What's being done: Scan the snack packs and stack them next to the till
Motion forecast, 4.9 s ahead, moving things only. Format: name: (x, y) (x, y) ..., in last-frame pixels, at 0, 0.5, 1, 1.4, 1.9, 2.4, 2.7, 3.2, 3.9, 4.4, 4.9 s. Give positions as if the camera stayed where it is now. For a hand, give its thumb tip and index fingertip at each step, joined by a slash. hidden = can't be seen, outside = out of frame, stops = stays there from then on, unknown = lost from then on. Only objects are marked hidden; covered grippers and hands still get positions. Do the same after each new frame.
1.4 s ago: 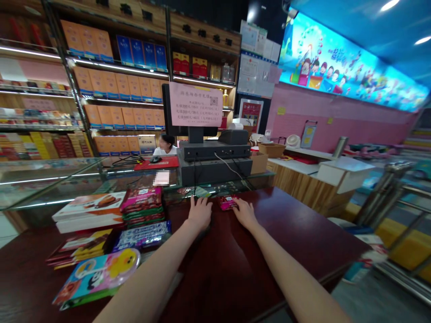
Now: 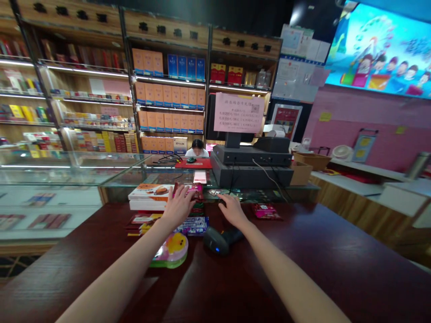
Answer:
pink chocolate snack pack: (193, 190) (193, 190) (188, 190) (189, 190) (193, 191) (195, 191) (198, 193) (205, 194) (211, 197) stops
left hand: (193, 202)/(195, 192) (185, 199)/(183, 189) (183, 199)/(179, 189) (184, 196)/(181, 189) (187, 197)/(186, 191) (188, 197)/(185, 193) (189, 202)/(187, 194) (192, 208)/(193, 194) (196, 212)/(198, 196) (190, 213)/(194, 197) (191, 211)/(194, 195)
right hand: (220, 204)/(216, 195) (208, 200)/(203, 191) (203, 198)/(198, 192) (203, 198)/(198, 191) (206, 196)/(202, 190) (206, 200)/(203, 193) (210, 204)/(207, 194) (218, 208)/(214, 195) (227, 215)/(222, 199) (225, 213)/(220, 199) (229, 212)/(223, 199)

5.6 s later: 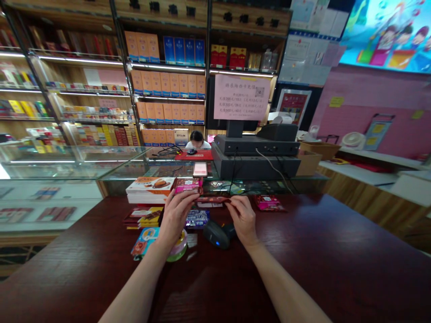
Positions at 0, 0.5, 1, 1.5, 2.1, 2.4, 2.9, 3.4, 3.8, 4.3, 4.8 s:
pink chocolate snack pack: (211, 201) (207, 206) (211, 203) (209, 206) (205, 204) (201, 201) (198, 200) (194, 198) (193, 197) stops
black handheld barcode scanner: (218, 234) (218, 234) (218, 234) (218, 234) (218, 234) (218, 234) (218, 234) (222, 234) (219, 233) (222, 215) (220, 212)
left hand: (191, 203)/(198, 196) (189, 200)/(186, 198) (203, 218)/(196, 187) (200, 219)/(197, 187) (194, 217)/(195, 187) (190, 215)/(190, 186) (189, 212)/(188, 186) (186, 210)/(184, 185) (185, 210)/(183, 184) (181, 209)/(181, 184) (179, 208)/(180, 183)
right hand: (229, 203)/(225, 203) (225, 201)/(223, 201) (226, 196)/(225, 196) (224, 198)/(221, 197) (225, 198)/(223, 192) (229, 200)/(225, 194) (235, 204)/(231, 198) (236, 236)/(228, 211) (237, 237)/(222, 216) (234, 224)/(227, 208) (231, 222)/(225, 206)

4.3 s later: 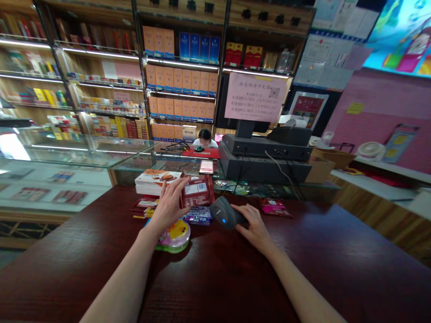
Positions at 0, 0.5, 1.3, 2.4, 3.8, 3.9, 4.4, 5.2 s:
pink chocolate snack pack: (197, 192) (196, 190) (196, 189) (196, 191) (209, 198) stops
black handheld barcode scanner: (226, 214) (225, 210) (224, 210) (217, 237) stops
left hand: (187, 204)/(188, 179) (185, 202)/(188, 178) (185, 202)/(187, 179) (186, 201)/(187, 178) (199, 209)/(201, 184) (200, 210)/(201, 185) (203, 210)/(201, 189) (197, 197)/(194, 187)
right hand: (237, 224)/(231, 207) (234, 221)/(230, 205) (233, 221)/(229, 207) (236, 241)/(219, 218) (237, 214)/(223, 209) (236, 213)/(224, 209) (231, 216)/(226, 199) (228, 216)/(224, 201)

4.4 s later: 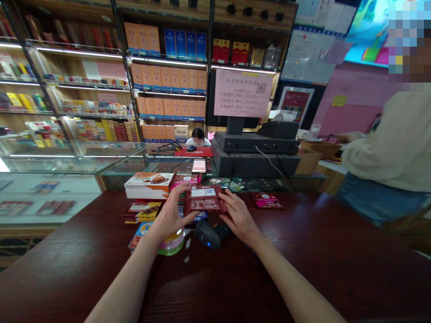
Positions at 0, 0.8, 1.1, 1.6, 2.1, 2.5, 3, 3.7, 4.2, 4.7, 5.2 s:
pink chocolate snack pack: (204, 199) (204, 196) (206, 196) (211, 196) (212, 195) (219, 192) (243, 191) (266, 192) (267, 195) stops
left hand: (196, 210)/(192, 188) (189, 197)/(186, 187) (191, 200)/(188, 182) (196, 204)/(193, 184) (197, 211)/(197, 184) (204, 206)/(205, 180) (227, 201)/(231, 179) (256, 201)/(255, 182) (258, 204)/(255, 189) (258, 205)/(255, 191) (259, 206)/(256, 193)
right hand: (224, 214)/(218, 197) (221, 213)/(216, 199) (223, 212)/(220, 196) (224, 211)/(222, 193) (227, 210)/(223, 193) (233, 207)/(230, 190) (257, 205)/(254, 189) (280, 203)/(275, 189) (279, 204)/(273, 193) (279, 206)/(273, 196) (280, 209)/(274, 197)

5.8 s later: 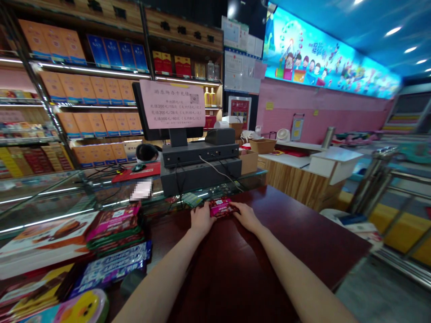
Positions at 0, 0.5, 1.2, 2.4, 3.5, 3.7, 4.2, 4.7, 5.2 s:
pink chocolate snack pack: (115, 219) (115, 219) (115, 219) (115, 219) (115, 219) (119, 220) (124, 220) (131, 221) (135, 219)
left hand: (214, 219)/(209, 206) (202, 220)/(204, 204) (176, 225)/(182, 213) (96, 241)/(104, 229) (97, 244)/(98, 227) (101, 244)/(103, 228) (111, 243)/(109, 227) (115, 242)/(115, 221) (108, 248)/(113, 225)
right hand: (235, 213)/(229, 203) (236, 215)/(229, 203) (219, 218)/(210, 209) (157, 228)/(147, 219) (145, 228)/(130, 221) (150, 228)/(136, 219) (150, 228)/(137, 216) (155, 235)/(144, 216) (160, 231)/(150, 215)

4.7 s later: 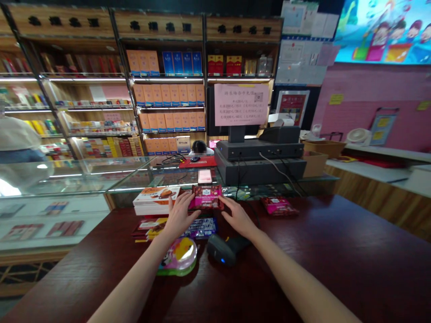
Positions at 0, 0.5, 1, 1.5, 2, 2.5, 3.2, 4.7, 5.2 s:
pink chocolate snack pack: (206, 197) (212, 196) (211, 199) (213, 202) (210, 210) (211, 211) (206, 210) stops
left hand: (197, 210)/(196, 195) (195, 212)/(198, 196) (194, 215)/(198, 199) (193, 215)/(200, 202) (192, 210)/(193, 209) (196, 209)/(192, 210) (191, 208)/(190, 202) (199, 220)/(196, 194) (199, 220)/(195, 193)
right hand: (225, 212)/(216, 196) (231, 211)/(224, 195) (231, 212)/(223, 198) (234, 211)/(227, 202) (229, 212)/(226, 210) (228, 208)/(230, 210) (220, 220)/(219, 202) stops

